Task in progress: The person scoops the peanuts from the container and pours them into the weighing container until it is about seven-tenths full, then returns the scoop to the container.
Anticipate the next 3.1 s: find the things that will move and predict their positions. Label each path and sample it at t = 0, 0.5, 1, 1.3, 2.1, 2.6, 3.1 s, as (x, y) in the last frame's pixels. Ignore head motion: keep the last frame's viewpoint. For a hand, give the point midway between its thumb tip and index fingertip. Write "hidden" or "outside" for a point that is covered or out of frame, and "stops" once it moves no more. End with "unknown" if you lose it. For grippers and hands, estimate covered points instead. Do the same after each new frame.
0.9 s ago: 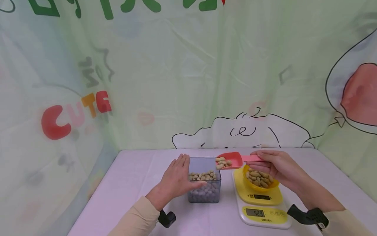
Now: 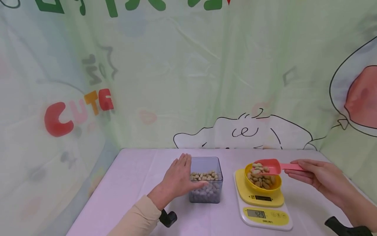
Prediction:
red plastic scoop: (270, 167) (279, 167) (280, 158) (269, 155) (225, 157) (212, 170) (211, 177)
scoopful of peanuts: (259, 169) (260, 178) (260, 178) (260, 178) (260, 178) hidden hidden
right hand: (300, 161) (310, 158) (314, 149) (300, 146) (253, 148) (235, 159) (231, 170)

